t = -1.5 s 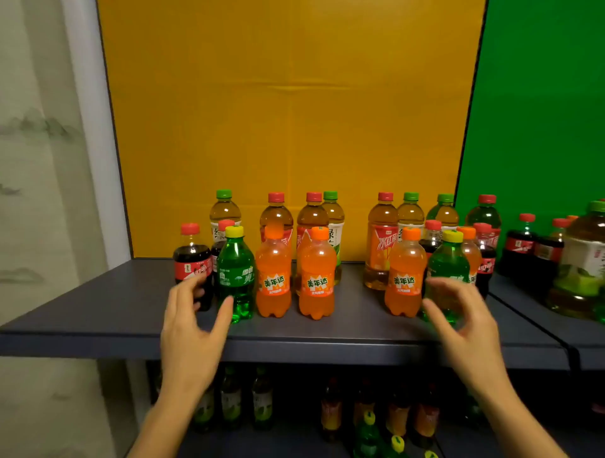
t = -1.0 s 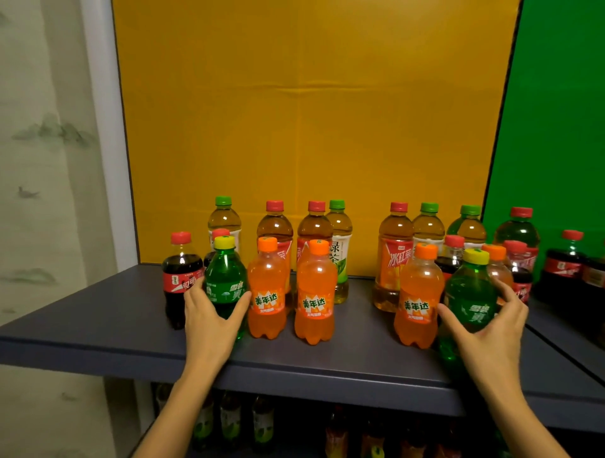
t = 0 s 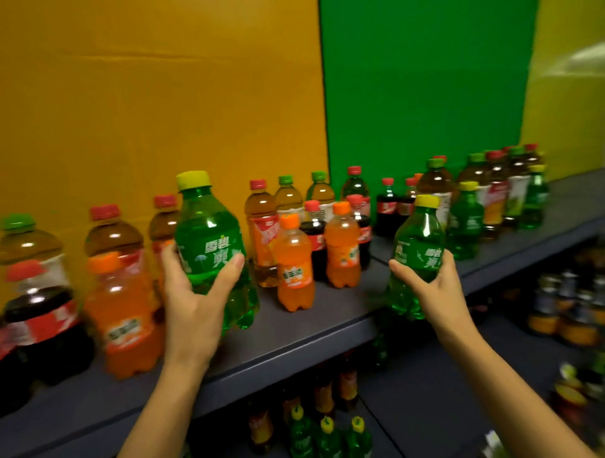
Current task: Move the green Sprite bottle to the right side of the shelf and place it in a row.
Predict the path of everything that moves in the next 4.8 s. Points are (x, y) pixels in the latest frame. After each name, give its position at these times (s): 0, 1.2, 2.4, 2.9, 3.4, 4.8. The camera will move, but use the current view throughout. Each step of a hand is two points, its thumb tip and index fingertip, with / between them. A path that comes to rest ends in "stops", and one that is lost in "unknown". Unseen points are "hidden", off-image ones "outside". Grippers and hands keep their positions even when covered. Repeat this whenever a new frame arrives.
green Sprite bottle with yellow cap: (213, 253) (586, 194) (554, 172) (522, 180) stops
green Sprite bottle with yellow cap: (418, 257) outside (550, 176) (534, 179) stops
green Sprite bottle with yellow cap: (466, 222) (466, 222) hidden hidden hidden (482, 220)
left hand: (242, 261)/(210, 228) outside/(580, 182) (567, 176)/(541, 166) (534, 182)/(508, 176) (535, 185)/(514, 174) (497, 218)/(475, 208)
right hand: (392, 261)/(416, 241) outside (546, 181)/(544, 170) (530, 187)/(531, 174) (530, 188)/(531, 174) (538, 205)/(537, 175)

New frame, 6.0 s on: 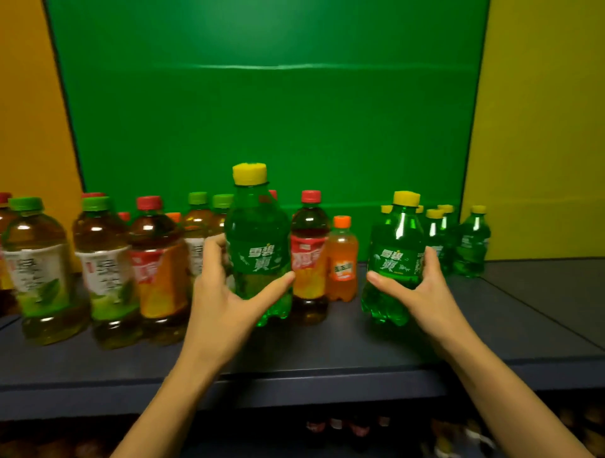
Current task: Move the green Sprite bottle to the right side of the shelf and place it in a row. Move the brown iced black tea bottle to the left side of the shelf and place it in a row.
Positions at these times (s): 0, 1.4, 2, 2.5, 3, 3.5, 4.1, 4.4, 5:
green Sprite bottle with yellow cap: (257, 246) (487, 255) (475, 249) (466, 247) (466, 247) (466, 247) (466, 247) (466, 247) hidden
green Sprite bottle with yellow cap: (397, 260) (511, 253) (501, 250) (498, 248) (498, 248) (498, 248) (498, 248) (498, 248) hidden
iced black tea bottle with red cap: (274, 251) (274, 251) (274, 251) (274, 251) (274, 251) (272, 250) (290, 252) (299, 256) (159, 305)
iced black tea bottle with red cap: (309, 257) (309, 257) (309, 257) (309, 257) (309, 257) (311, 254) (347, 259) (348, 260) (312, 258)
left hand: (303, 280)/(257, 235) (509, 265)/(468, 235) (487, 244)/(460, 209) (459, 247)/(448, 239) (321, 266)/(297, 244) (300, 283)/(256, 245) (320, 275)/(279, 257) (325, 269)/(294, 250) (215, 313)/(155, 281)
right hand: (368, 276)/(400, 242) (498, 269)/(501, 242) (490, 266)/(502, 241) (482, 255)/(502, 225) (391, 267)/(392, 234) (290, 275)/(318, 236) (330, 276)/(347, 242) (330, 287)/(346, 261) (308, 298)/(294, 259)

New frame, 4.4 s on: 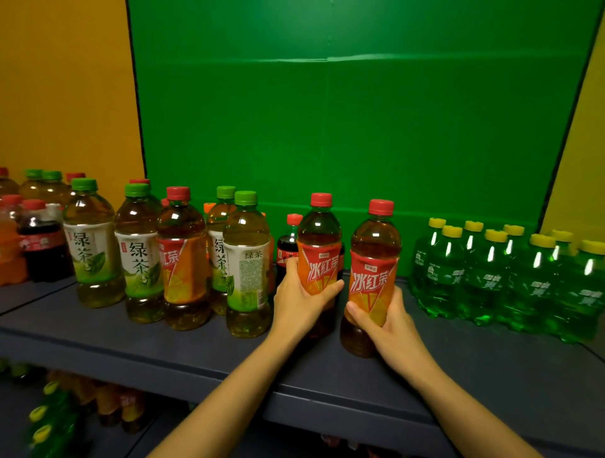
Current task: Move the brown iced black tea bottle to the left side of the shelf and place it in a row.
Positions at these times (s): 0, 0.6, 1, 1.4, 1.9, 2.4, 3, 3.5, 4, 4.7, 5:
iced black tea bottle with red cap: (319, 264) (145, 300) outside outside outside outside outside outside outside stops
iced black tea bottle with red cap: (372, 278) (314, 272) (126, 286) outside outside outside outside outside outside stops
left hand: (345, 283)/(314, 257) (200, 317)/(150, 275) outside outside outside outside outside outside outside outside outside
right hand: (345, 305)/(370, 278) (298, 319)/(299, 270) (88, 326)/(127, 274) outside outside outside outside outside outside outside outside

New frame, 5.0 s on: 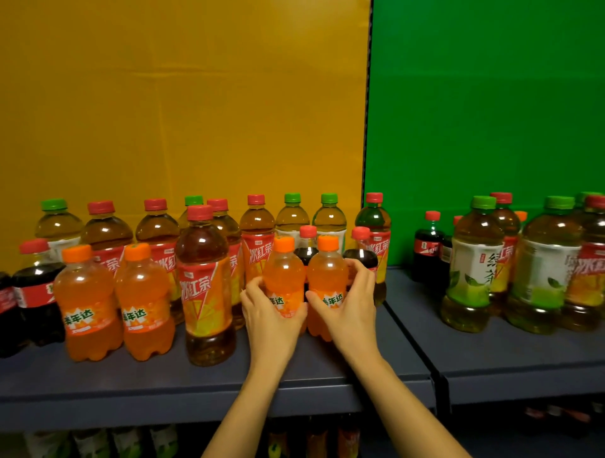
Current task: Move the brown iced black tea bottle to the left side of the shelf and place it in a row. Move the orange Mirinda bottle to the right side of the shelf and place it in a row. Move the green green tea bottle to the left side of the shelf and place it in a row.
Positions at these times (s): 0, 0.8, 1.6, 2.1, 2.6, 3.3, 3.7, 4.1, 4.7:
orange Mirinda bottle: (284, 286) (408, 302) outside outside outside stops
orange Mirinda bottle: (327, 287) (486, 318) outside outside outside outside outside stops
green tea bottle with green cap: (582, 252) (582, 252) (582, 252) (582, 252) (582, 252) (582, 252) (582, 252) (583, 251) (563, 251)
left hand: (307, 299)/(265, 275) (444, 304)/(421, 275) outside outside outside outside outside outside/(582, 252) outside/(562, 249)
right hand: (305, 292)/(340, 258) (475, 313)/(481, 289) outside outside outside outside outside outside outside

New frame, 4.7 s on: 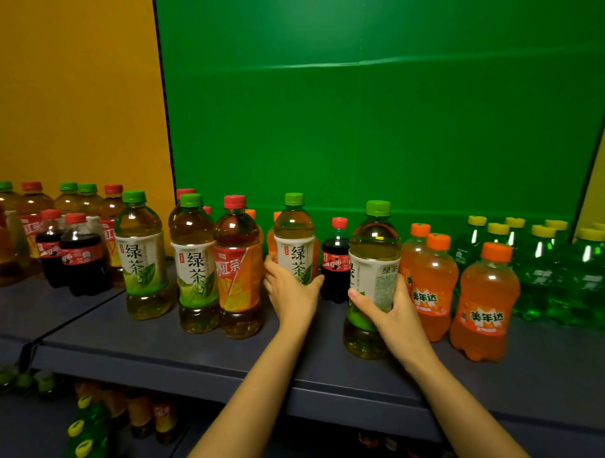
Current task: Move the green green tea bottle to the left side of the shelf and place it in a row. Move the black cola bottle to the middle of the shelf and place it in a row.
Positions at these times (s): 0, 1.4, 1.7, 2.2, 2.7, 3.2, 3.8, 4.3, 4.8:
green tea bottle with green cap: (294, 257) outside outside outside outside outside outside outside outside
green tea bottle with green cap: (372, 279) (38, 294) outside outside outside outside outside stops
left hand: (323, 275)/(273, 253) outside outside outside outside outside unknown
right hand: (346, 293)/(367, 266) outside/(37, 265) outside outside outside outside outside outside outside

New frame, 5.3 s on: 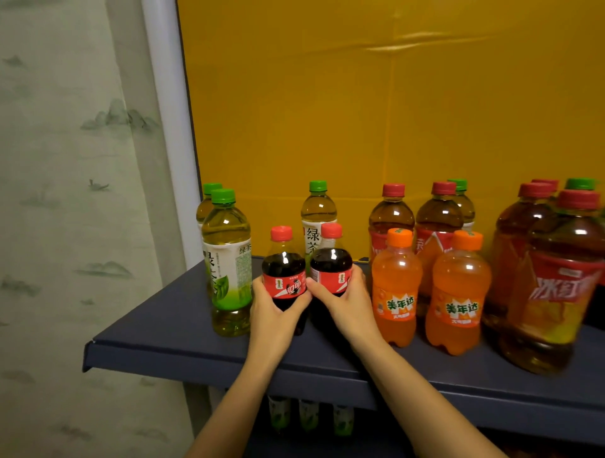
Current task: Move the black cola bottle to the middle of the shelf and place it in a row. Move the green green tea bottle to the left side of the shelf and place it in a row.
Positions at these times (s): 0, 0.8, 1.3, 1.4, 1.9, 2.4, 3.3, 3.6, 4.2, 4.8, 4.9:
small cola bottle with red cap: (285, 280) (428, 295) outside outside outside outside outside outside outside stops
small cola bottle with red cap: (331, 277) (586, 355) outside hidden hidden outside outside outside outside stops
left hand: (311, 289)/(282, 271) (496, 349)/(446, 268) outside outside outside outside outside outside outside outside outside
right hand: (305, 282)/(330, 259) (525, 352)/(588, 307) outside outside unknown

